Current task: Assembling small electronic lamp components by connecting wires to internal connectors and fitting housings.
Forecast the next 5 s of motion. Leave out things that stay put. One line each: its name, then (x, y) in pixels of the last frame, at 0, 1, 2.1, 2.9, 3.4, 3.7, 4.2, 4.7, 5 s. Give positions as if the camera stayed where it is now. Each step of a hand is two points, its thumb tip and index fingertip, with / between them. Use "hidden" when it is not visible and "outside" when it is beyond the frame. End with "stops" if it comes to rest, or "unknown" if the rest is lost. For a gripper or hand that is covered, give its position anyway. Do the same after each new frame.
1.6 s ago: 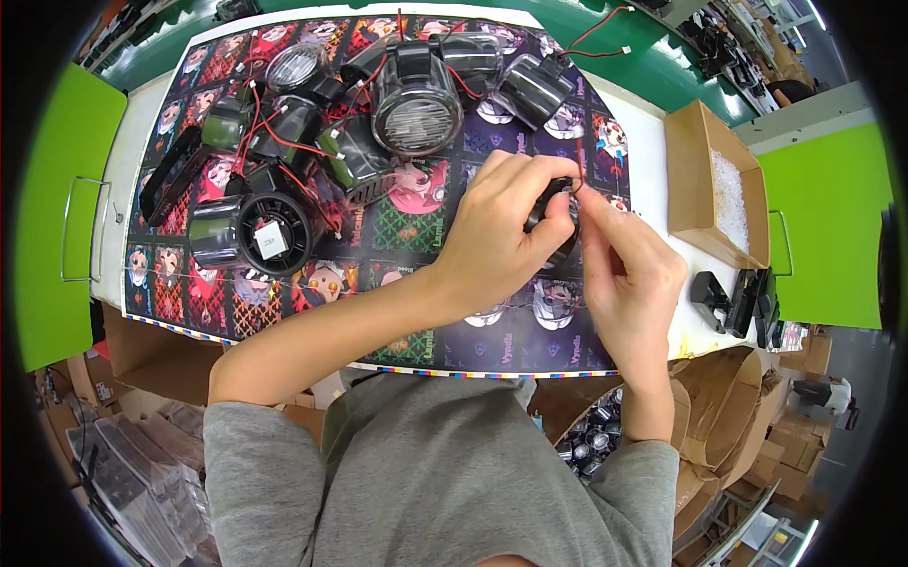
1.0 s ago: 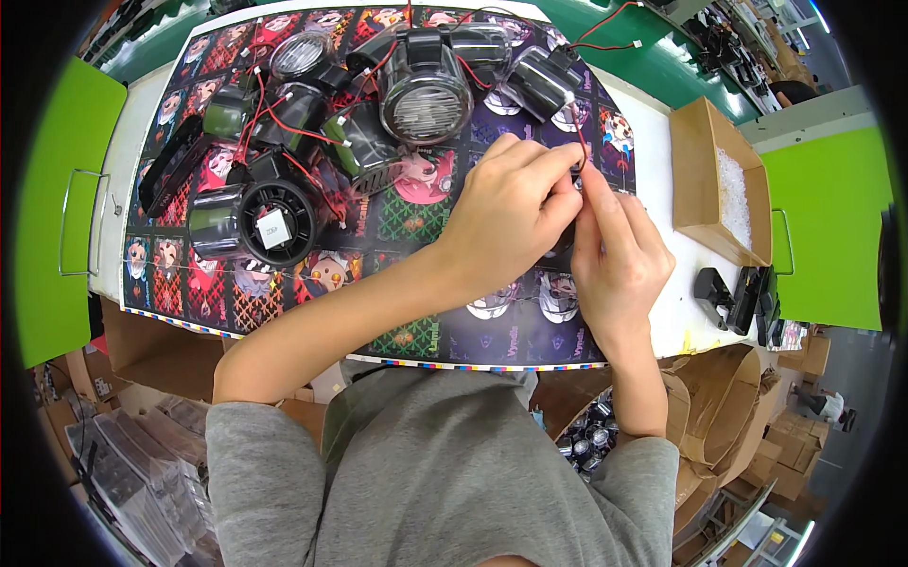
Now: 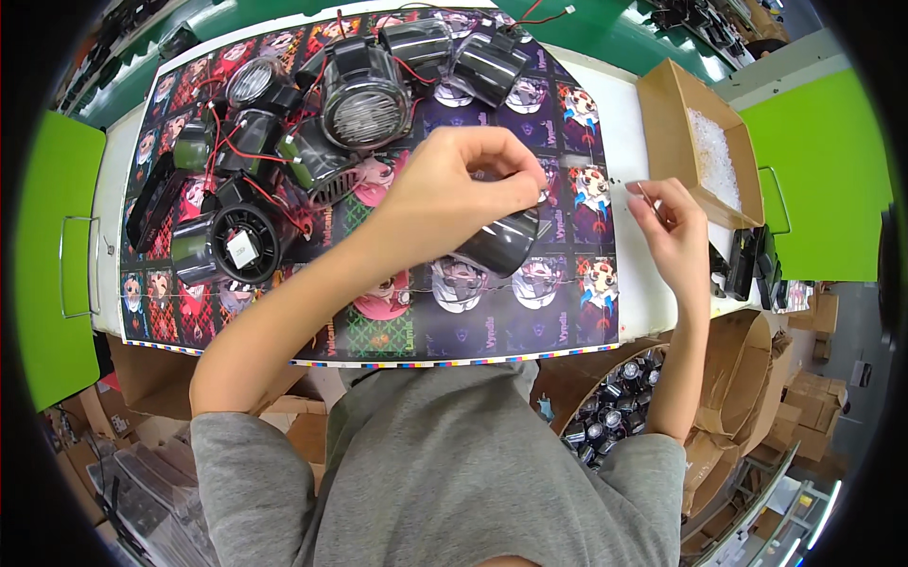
black round lamp head with red wires: (499, 230) (495, 225) (496, 228) (504, 202) (535, 201) (524, 191) (529, 195) (521, 189) (518, 192)
thin metal pick tool: (650, 203) (606, 151) (661, 142) hidden hidden (652, 167) hidden hidden hidden
left hand: (533, 183)/(540, 180) (562, 159)/(573, 145) (550, 149)/(539, 97) (442, 198)/(446, 165) (535, 227)/(531, 146) (534, 190)/(542, 138) (529, 172)/(536, 134) (527, 172)/(540, 138) (520, 170)/(535, 142)
right hand: (634, 200)/(634, 188) (633, 152)/(601, 143) (629, 146)/(603, 109) (578, 160)/(580, 142) (576, 150)/(572, 139) (624, 179)/(618, 114) (565, 181)/(551, 147) (565, 189)/(545, 148) (555, 180)/(547, 146)

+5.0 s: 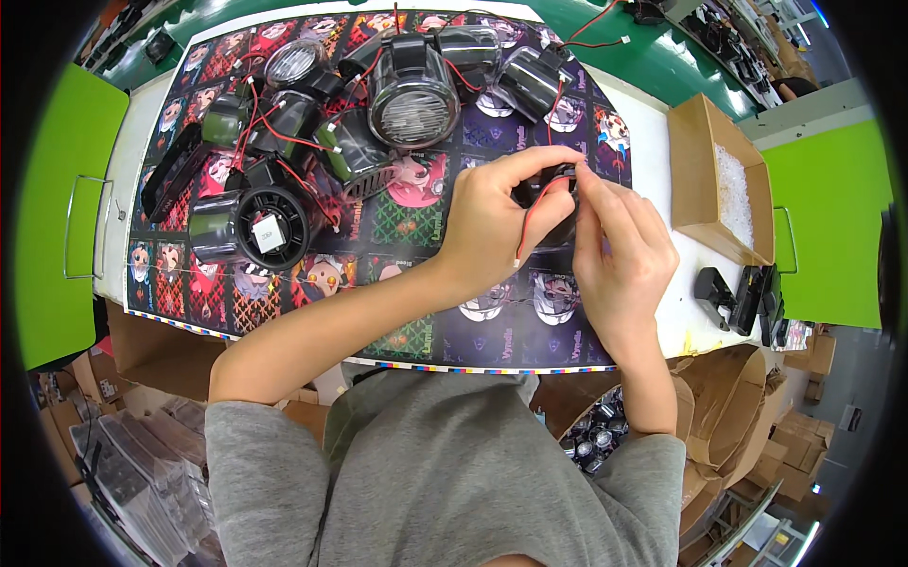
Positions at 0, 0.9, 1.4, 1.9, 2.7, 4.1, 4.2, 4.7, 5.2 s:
black round lamp head with red wires: (549, 208) (558, 218) stops
left hand: (553, 187)/(570, 162) (553, 198)/(573, 163) (573, 209)/(577, 168) (562, 203)/(573, 169) (554, 197)/(578, 155) (542, 204)/(572, 157) (546, 201)/(575, 152) (565, 208)/(579, 172) (566, 200)/(574, 170)
right hand: (586, 201)/(584, 168) (599, 216)/(598, 189) (598, 225)/(596, 195) (592, 210)/(593, 183) (593, 214)/(585, 185) (614, 195)/(609, 177) (622, 206)/(619, 179) (586, 212)/(594, 186) (595, 229)/(602, 182)

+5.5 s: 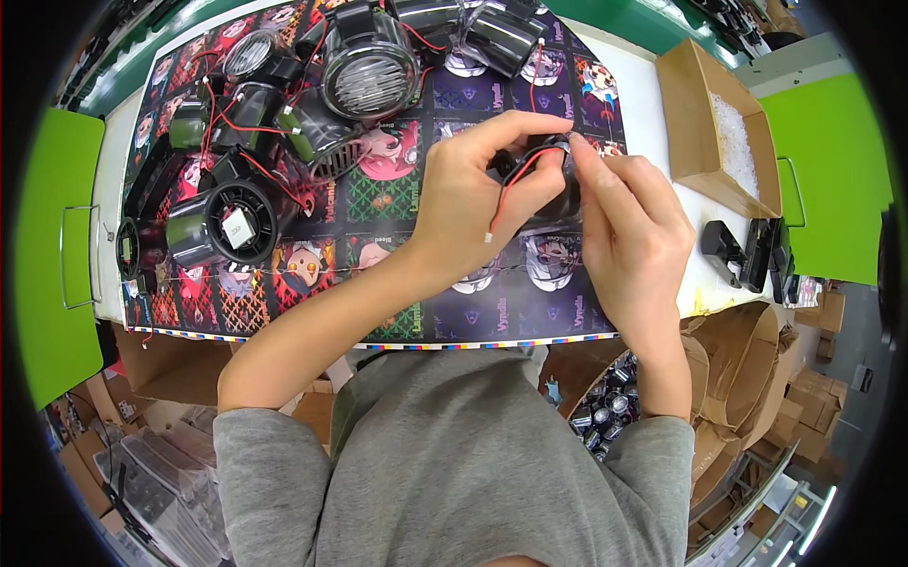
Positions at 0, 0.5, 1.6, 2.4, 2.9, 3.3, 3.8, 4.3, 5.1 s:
black round lamp head with red wires: (546, 181) (544, 185) (551, 174) (229, 32) (152, 27) stops
black round lamp head with red wires: (138, 247) (138, 247) (138, 247) (138, 247) (138, 247) (137, 246) (132, 248) (133, 247) (342, 307)
left hand: (554, 162)/(560, 131) (555, 174)/(557, 135) (574, 142)/(589, 107) outside (128, 296)/(101, 263) (162, 246)/(136, 205) (155, 237)/(121, 237) (155, 237)/(114, 246) (389, 316)/(334, 246)
right hand: (591, 194)/(581, 142) (581, 178)/(579, 141) (660, 183)/(652, 163) (739, 163)/(741, 157) (709, 155)/(703, 146) (727, 132)/(728, 131) (731, 134)/(734, 133) (734, 138)/(736, 136) (713, 147)/(707, 139)

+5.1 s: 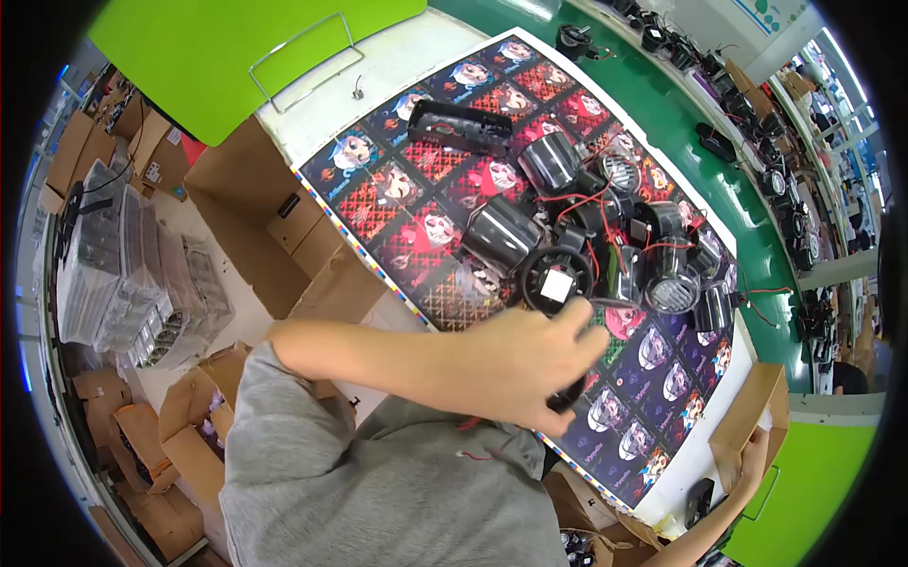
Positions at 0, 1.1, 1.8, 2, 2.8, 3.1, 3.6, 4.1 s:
black round lamp head with red wires: (565, 386) (621, 339) (618, 355) (618, 355) (618, 355) (618, 355) (634, 362) (628, 409)
left hand: (562, 406)/(579, 345) (597, 419)/(601, 413) (682, 356)/(677, 349) (683, 360)/(677, 351) (678, 357)/(673, 351) (677, 360)/(672, 354) (634, 385)/(659, 347) (632, 430)/(660, 377)
right hand: (739, 433)/(740, 426) (746, 438)/(745, 443) (708, 365)/(718, 347) (703, 365)/(714, 345) (692, 361)/(695, 352) (680, 366)/(685, 356) (700, 364)/(703, 359) (707, 376)/(712, 372)

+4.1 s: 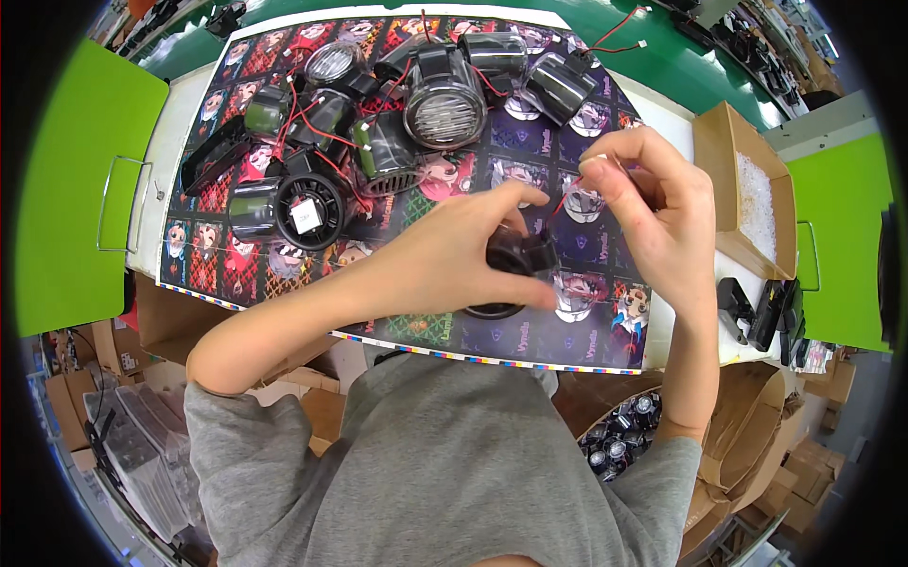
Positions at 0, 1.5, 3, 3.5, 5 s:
black round lamp head with red wires: (504, 276) (584, 271) (577, 267) (532, 250) outside
long black plastic housing shell: (216, 155) (216, 155) (216, 155) (216, 155) (213, 91)
left hand: (546, 292)/(546, 208) (596, 244)/(600, 212) (583, 235)/(607, 210) (567, 165)/(589, 168) (214, 127)/(185, 99)
right hand: (590, 170)/(594, 161) (621, 251)/(610, 232) (622, 259)/(624, 219) (677, 243)/(676, 215) (638, 227)/(628, 200)

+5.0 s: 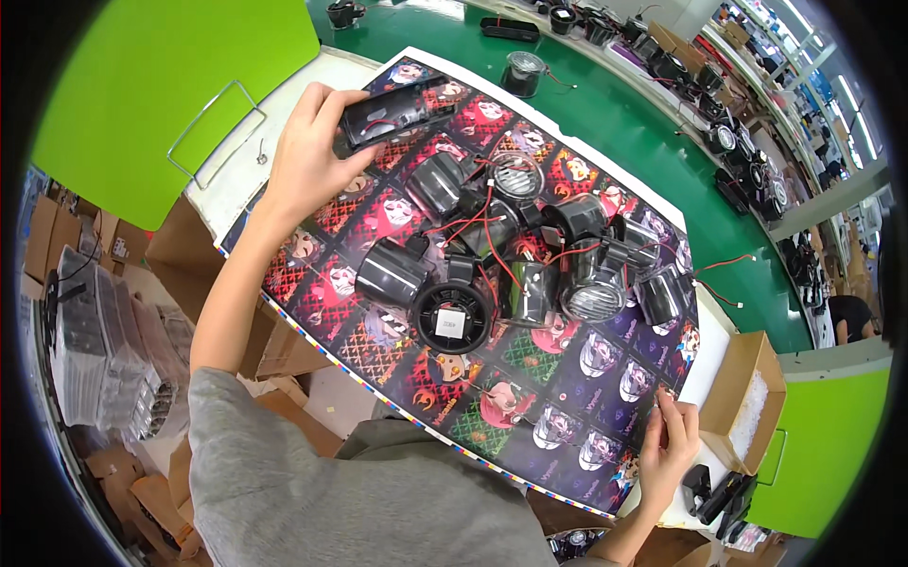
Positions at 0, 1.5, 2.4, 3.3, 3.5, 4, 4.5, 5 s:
long black plastic housing shell: (397, 113) (579, 431) (597, 390) (582, 416) (582, 418) (588, 422) stops
thin metal pick tool: hidden hidden (688, 430) (668, 431) (670, 439) (655, 419) (628, 400) (608, 407)
small grey switch piece: hidden hidden hidden (640, 427) (634, 433) (617, 416) hidden hidden
left hand: (373, 146)/(364, 97) (564, 466)/(576, 423) (564, 358)/(602, 409) (561, 459)/(575, 411) (553, 468)/(575, 415) (560, 469)/(582, 417) stops
right hand: (661, 414)/(664, 393) (653, 431)/(667, 407) (667, 417)/(666, 414) (650, 429)/(645, 418) (642, 435)/(644, 419) (627, 425)/(622, 408) (619, 406)/(624, 400) (608, 423)/(616, 403)

